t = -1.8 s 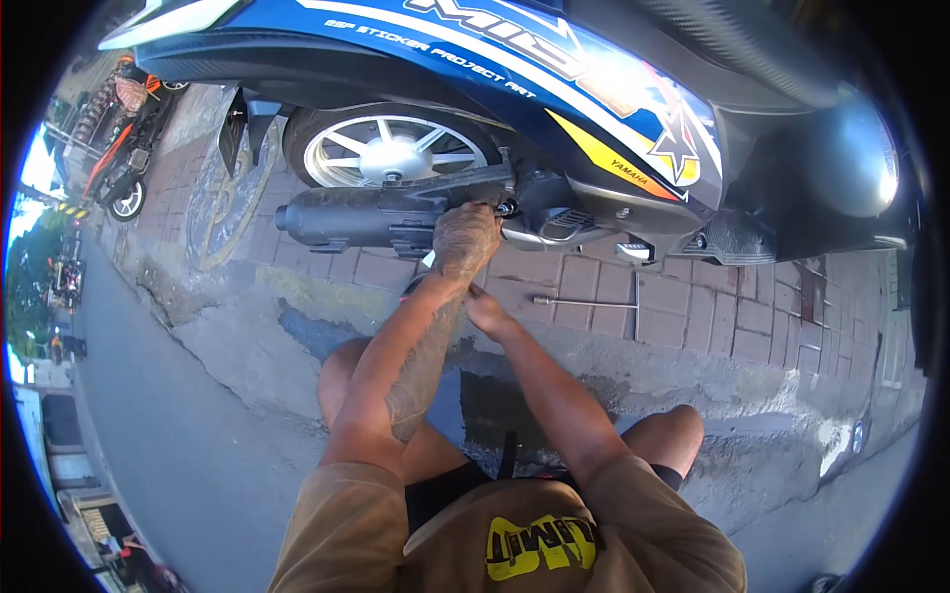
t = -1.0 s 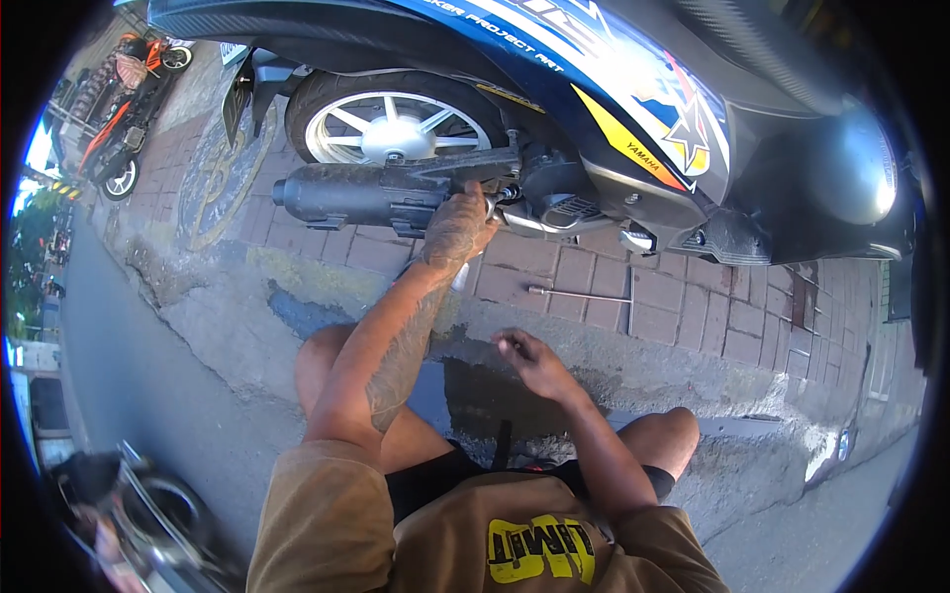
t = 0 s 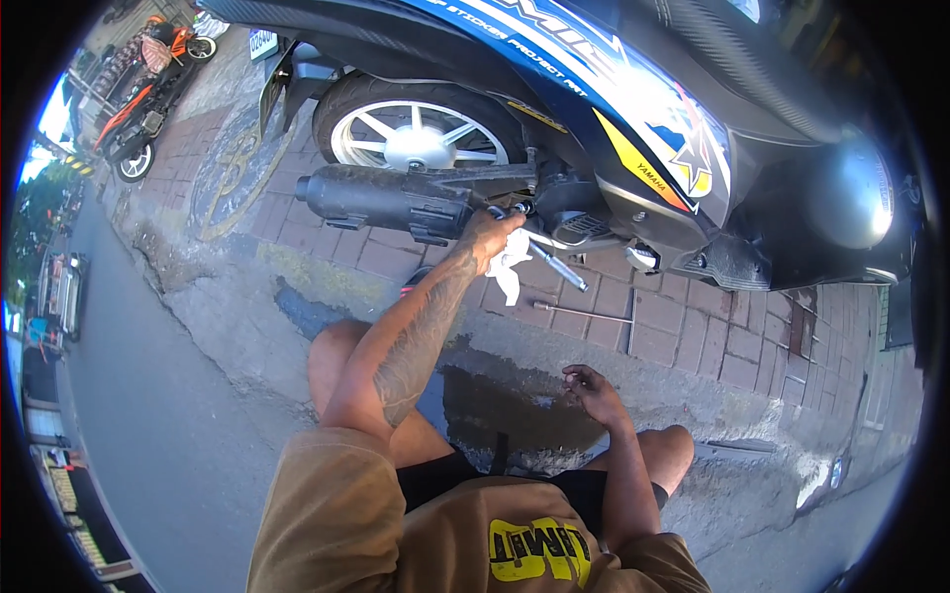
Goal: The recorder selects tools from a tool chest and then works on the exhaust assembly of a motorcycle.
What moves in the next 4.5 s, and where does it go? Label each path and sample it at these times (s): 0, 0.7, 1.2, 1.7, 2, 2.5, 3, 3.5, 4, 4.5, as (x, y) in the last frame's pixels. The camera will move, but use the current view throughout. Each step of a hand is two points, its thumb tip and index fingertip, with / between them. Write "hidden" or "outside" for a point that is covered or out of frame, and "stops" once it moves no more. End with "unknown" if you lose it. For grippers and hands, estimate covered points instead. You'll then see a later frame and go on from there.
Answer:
chrome ratchet wrench: (545, 255) (516, 281) (559, 250) (523, 271) (549, 249) (540, 261) (497, 269) (529, 278) (528, 276) (520, 277)
white rag: (508, 268) (503, 279) (523, 273) (530, 271) (559, 265) (548, 256) (555, 255) (587, 266) (601, 263) (627, 260)
left hand: (523, 220)/(505, 216) (521, 232)/(500, 213) (528, 214)/(509, 217) (508, 221)/(485, 201) (516, 216)/(502, 215) (518, 219)/(500, 204) (507, 232)/(484, 208) (499, 218)/(494, 201) (517, 227)/(504, 203) (503, 222)/(498, 210)
right hand: (570, 381)/(567, 375) (570, 388)/(568, 381) (564, 379)/(560, 374) (561, 379)/(558, 374) (565, 382)/(562, 377) (576, 290)/(572, 279) (508, 206)/(495, 218) (515, 206)/(505, 208) (517, 201)/(509, 209) (509, 209)/(502, 209)

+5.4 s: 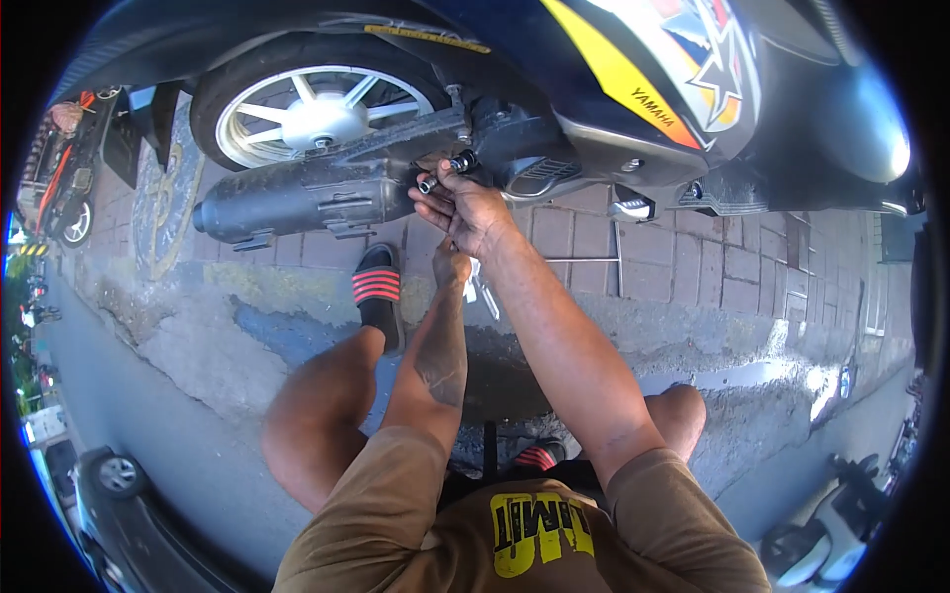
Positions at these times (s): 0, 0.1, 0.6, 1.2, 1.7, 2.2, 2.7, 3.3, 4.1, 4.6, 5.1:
chrome ratchet wrench: (485, 294) (489, 291) (507, 279) (531, 262) stops
white rag: (471, 283) (507, 274) stops
short chrome socket: (465, 160) (494, 164) (500, 165) (501, 167) (498, 166) (492, 166) (512, 206) (533, 231) (547, 242) stops
chrome socket extension bar: (435, 179) (466, 181) (471, 172) hidden hidden (480, 177) (493, 207) (516, 227) (457, 258) (511, 267) (534, 234)
left hand: (460, 243)/(456, 238) (495, 224)/(493, 219) (440, 211)/(434, 202) (486, 192)/(481, 178) (486, 187)/(476, 177) (480, 176)/(474, 172) (481, 216)/(487, 196) (511, 243)/(525, 212) (451, 270)/(459, 248) (509, 281)/(507, 270) (513, 232)/(499, 224)
right hand: (445, 159)/(430, 174) (477, 162)/(461, 174) (480, 160)/(469, 173) (484, 189)/(472, 190) (498, 202)/(503, 183) (491, 197)/(507, 169) (509, 225)/(524, 201) (535, 251)/(546, 224) (547, 247)/(547, 234) (572, 320)/(576, 291) (612, 352)/(619, 322)

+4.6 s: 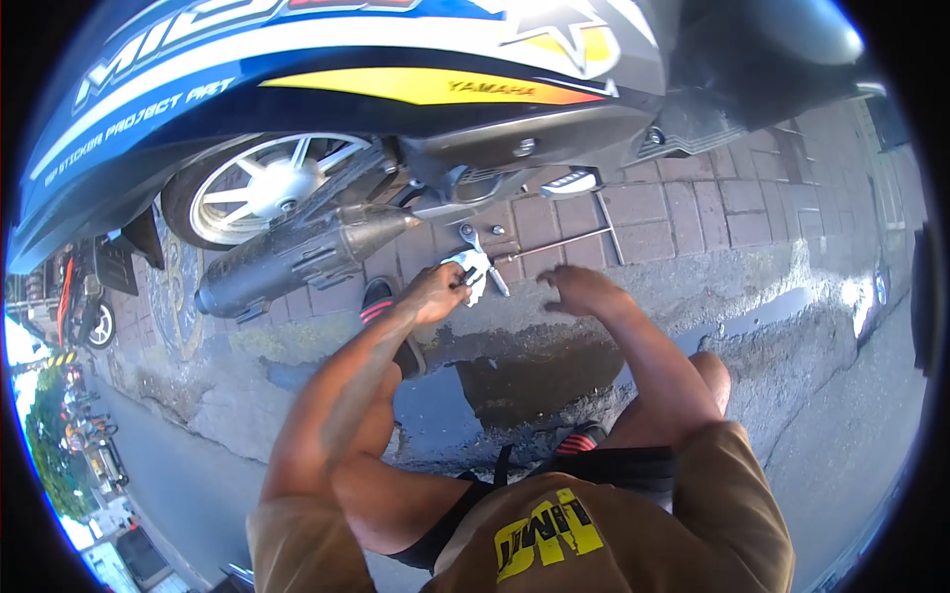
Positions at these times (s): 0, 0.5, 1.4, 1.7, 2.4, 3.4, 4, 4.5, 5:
white rag: (471, 274) (471, 274) (633, 276) (723, 273) (658, 354) outside (261, 491) (179, 389) (141, 402)
T-handle socket wrench: (561, 243) (561, 243) (561, 243) (561, 243) (577, 350) (164, 493) (80, 279) (101, 188) (133, 100)
chrome socket extension bar: (465, 277) (484, 231) (484, 231) (484, 231) hidden hidden hidden hidden hidden
left hand: (468, 291)/(464, 279) (466, 234)/(450, 231) (641, 294)/(644, 283) (605, 270)/(606, 258) (566, 371)/(554, 350) (165, 527)/(173, 525) (62, 318)/(70, 316) (75, 218)/(83, 215) (104, 118)/(114, 117)
right hand: (547, 307)/(543, 276) (594, 331)/(593, 297) (666, 242)/(656, 250) (761, 276)/(750, 274) (718, 360)/(696, 353) outside (207, 441)/(231, 450) (142, 342)/(167, 358) (116, 341)/(131, 350)

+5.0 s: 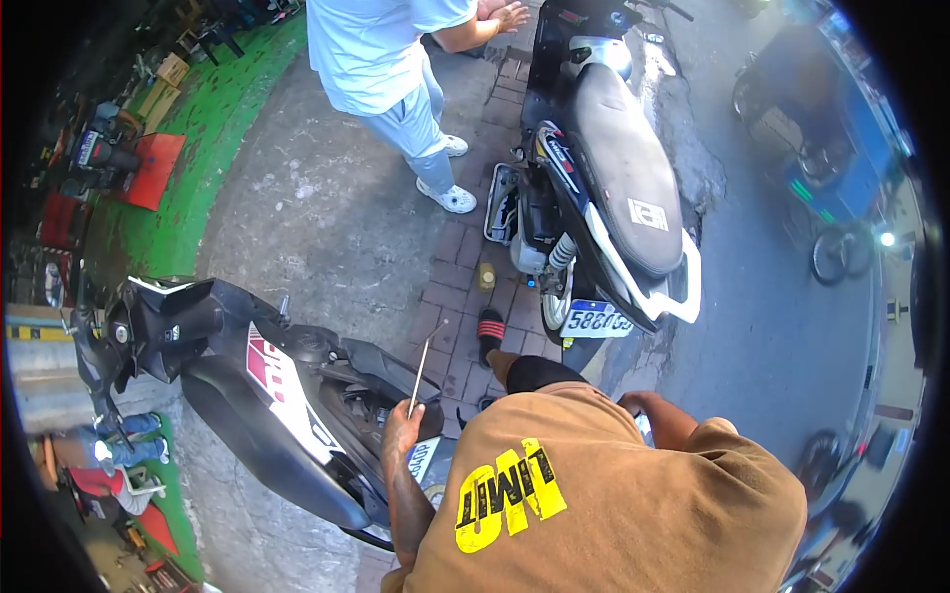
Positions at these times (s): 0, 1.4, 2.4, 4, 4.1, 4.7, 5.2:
white rag: (643, 425) (381, 353) (353, 292) (315, 248) (310, 254) (298, 266) (309, 257)
T-handle socket wrench: (419, 377) (335, 176) (314, 150) (387, 194) (401, 216) (430, 254) (424, 256)
left hand: (421, 407)/(415, 406) (307, 183)/(297, 186) (298, 158)/(290, 159) (397, 205)/(397, 203) (401, 221)/(401, 219) (414, 254)/(412, 250) (348, 237)/(348, 237)
right hand: (614, 420)/(615, 418) (397, 322)/(392, 338) (383, 281)/(374, 284) (338, 265)/(335, 253) (328, 269)/(326, 259) (310, 280)/(307, 271) (325, 277)/(327, 267)

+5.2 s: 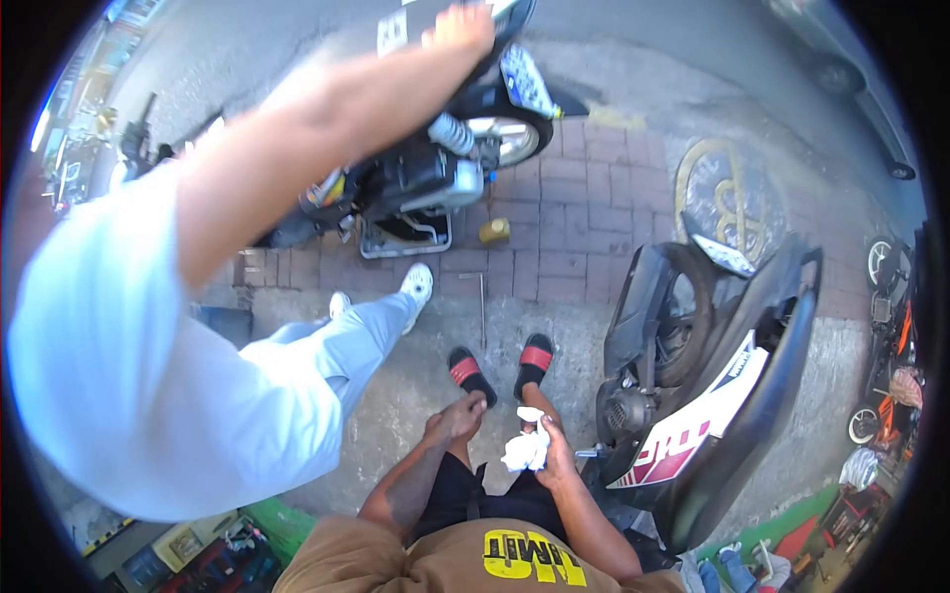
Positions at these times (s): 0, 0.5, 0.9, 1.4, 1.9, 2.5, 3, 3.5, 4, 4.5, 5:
white rag: (525, 445) (524, 466) (584, 490) (594, 508) (584, 509) (604, 506) (610, 505) (589, 510) (579, 520) (585, 518) (613, 496)
left hand: (487, 403)/(485, 403) (529, 471)/(537, 457) (441, 553)/(459, 537) (403, 561)/(405, 553) (418, 577)/(422, 568) (423, 566)/(427, 558) (430, 578)/(431, 570) (399, 569)/(402, 563) (378, 565)/(378, 558) unknown
right hand: (547, 418)/(532, 420) (535, 481)/(537, 448) (604, 481)/(588, 478) (597, 497)/(597, 495) (587, 498)/(588, 496) (608, 496)/(606, 495) (616, 495)/(615, 492) (597, 501)/(593, 499) (587, 512)/(584, 511) (597, 508)/(592, 508) (616, 489)/(617, 485)

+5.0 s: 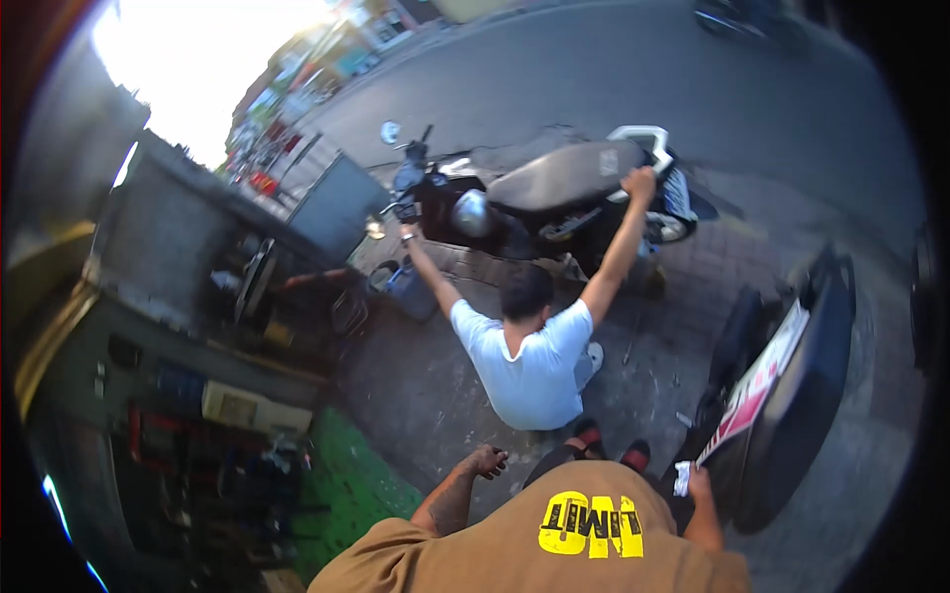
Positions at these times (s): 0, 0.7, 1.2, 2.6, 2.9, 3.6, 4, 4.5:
white rag: (683, 477) (622, 437) (444, 436) (269, 304) (296, 302) (415, 346) (413, 428) (372, 390)
left hand: (507, 453)/(506, 457) (448, 512)/(451, 513) (400, 507)/(410, 507) (252, 296)/(254, 291) (287, 305)/(291, 295) (335, 302)/(341, 297) (334, 326)/(336, 328) (358, 280)/(362, 282)
right hand: (689, 463)/(688, 470) (621, 421)/(630, 428) (432, 415)/(438, 421) (265, 305)/(264, 299) (287, 298)/(292, 291) (407, 331)/(421, 329) (407, 407)/(418, 411) (380, 373)/(386, 378)

